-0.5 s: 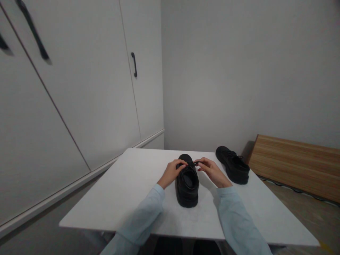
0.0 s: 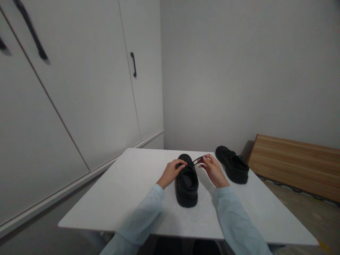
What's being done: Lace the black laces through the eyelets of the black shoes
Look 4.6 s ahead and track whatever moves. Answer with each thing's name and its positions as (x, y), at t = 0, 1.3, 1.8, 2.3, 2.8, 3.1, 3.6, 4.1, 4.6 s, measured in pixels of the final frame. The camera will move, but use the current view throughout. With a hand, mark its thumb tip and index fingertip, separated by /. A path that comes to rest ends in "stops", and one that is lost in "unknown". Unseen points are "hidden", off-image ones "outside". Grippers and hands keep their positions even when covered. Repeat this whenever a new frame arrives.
black shoelace: (197, 161) (188, 165) stops
left hand: (185, 165)/(187, 165) (185, 165)/(184, 165) (185, 167)/(184, 167) (185, 165)/(184, 166) (181, 161)/(180, 162) (186, 167)/(184, 168) (185, 164)/(183, 165) (184, 164)/(179, 161) (185, 168)/(182, 163)
right hand: (204, 157)/(203, 159) (191, 168)/(191, 161) (189, 175)/(188, 162) stops

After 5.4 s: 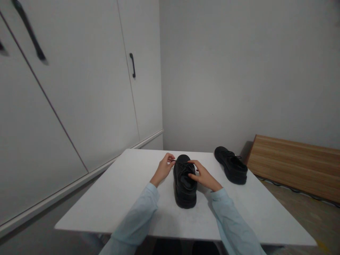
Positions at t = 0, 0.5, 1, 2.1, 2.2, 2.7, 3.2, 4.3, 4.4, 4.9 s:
black shoelace: (181, 164) (180, 164) (181, 164) (180, 164) (183, 164) (186, 165) (190, 166) (193, 168) (192, 167) (192, 166)
left hand: (175, 162)/(174, 160) (175, 161)/(172, 159) (175, 159)/(171, 158) (177, 159)/(175, 156) (179, 161)/(178, 159) (181, 162)/(182, 164) (185, 173)/(186, 162) stops
right hand: (189, 175)/(187, 163) (189, 175)/(187, 163) (189, 175)/(187, 163) (189, 170)/(188, 161) (192, 166)/(190, 163) (192, 166)/(191, 166) (192, 164)/(192, 166) (195, 161)/(196, 161) (193, 163)/(193, 164) (192, 163)/(193, 165)

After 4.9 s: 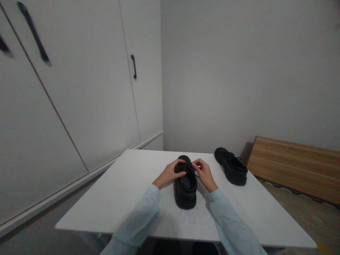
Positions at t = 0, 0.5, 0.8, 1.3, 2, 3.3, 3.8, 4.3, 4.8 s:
left hand: (185, 174)/(186, 163) (185, 174)/(185, 163) (185, 173)/(185, 163) (186, 174)/(185, 164) (185, 173)/(185, 163) (185, 174)/(186, 164) (185, 174)/(185, 164) (185, 174)/(185, 164) (183, 167)/(184, 163)
right hand: (192, 163)/(193, 166) (192, 166)/(193, 163) (193, 164)/(195, 163) (195, 166)/(193, 165) (198, 164)/(198, 165) (194, 167)/(195, 168) (196, 169)/(196, 170) (203, 165)/(202, 166) (193, 169)/(191, 162)

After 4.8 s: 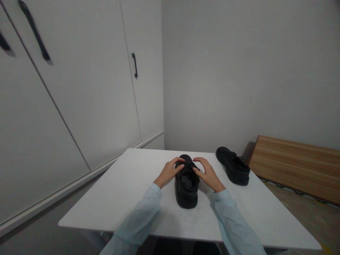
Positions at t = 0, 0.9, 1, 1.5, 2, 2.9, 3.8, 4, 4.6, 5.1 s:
left hand: (184, 166)/(185, 162) (182, 165)/(182, 165) (182, 164)/(182, 165) (183, 165)/(181, 165) (182, 163)/(182, 164) (184, 164)/(179, 161) (181, 162)/(178, 158) (180, 162)/(177, 159) (182, 168)/(181, 166) (181, 162)/(179, 162)
right hand: (195, 168)/(193, 161) (191, 173)/(191, 163) stops

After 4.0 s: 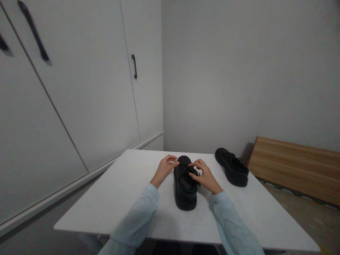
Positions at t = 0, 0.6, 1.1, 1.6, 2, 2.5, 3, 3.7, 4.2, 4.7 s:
left hand: (179, 163)/(177, 160) (181, 169)/(180, 168) (180, 164)/(178, 163) (179, 162)/(177, 162) (179, 160)/(178, 161) (181, 168)/(181, 165) (174, 162)/(175, 163) (173, 156)/(174, 160) (174, 156)/(173, 160) (178, 161)/(177, 164)
right hand: (190, 173)/(188, 167) (189, 175)/(188, 167) (190, 174)/(188, 166) (190, 175)/(188, 164) (190, 174)/(188, 164) (190, 174)/(188, 163) (190, 174)/(189, 162) (191, 175)/(189, 162) (191, 175)/(189, 163) (195, 164)/(193, 165)

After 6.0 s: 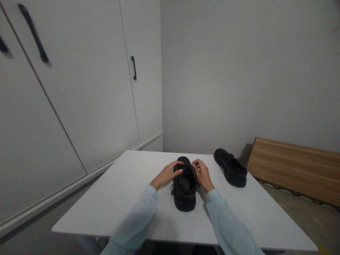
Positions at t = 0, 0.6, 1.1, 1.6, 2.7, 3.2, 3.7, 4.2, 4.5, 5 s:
left hand: (183, 171)/(184, 164) (181, 169)/(184, 164) (181, 169)/(184, 165) (180, 165)/(184, 164) (184, 174)/(184, 164) (179, 169)/(177, 169) (181, 166)/(178, 169) (181, 166)/(182, 171) (179, 166)/(181, 164) (180, 167)/(184, 165)
right hand: (193, 165)/(192, 166) (193, 165)/(192, 167) (193, 165)/(193, 166) (193, 164)/(194, 165) (195, 169)/(191, 165) (194, 168)/(193, 169) (194, 166)/(195, 168) (196, 164)/(197, 164) stops

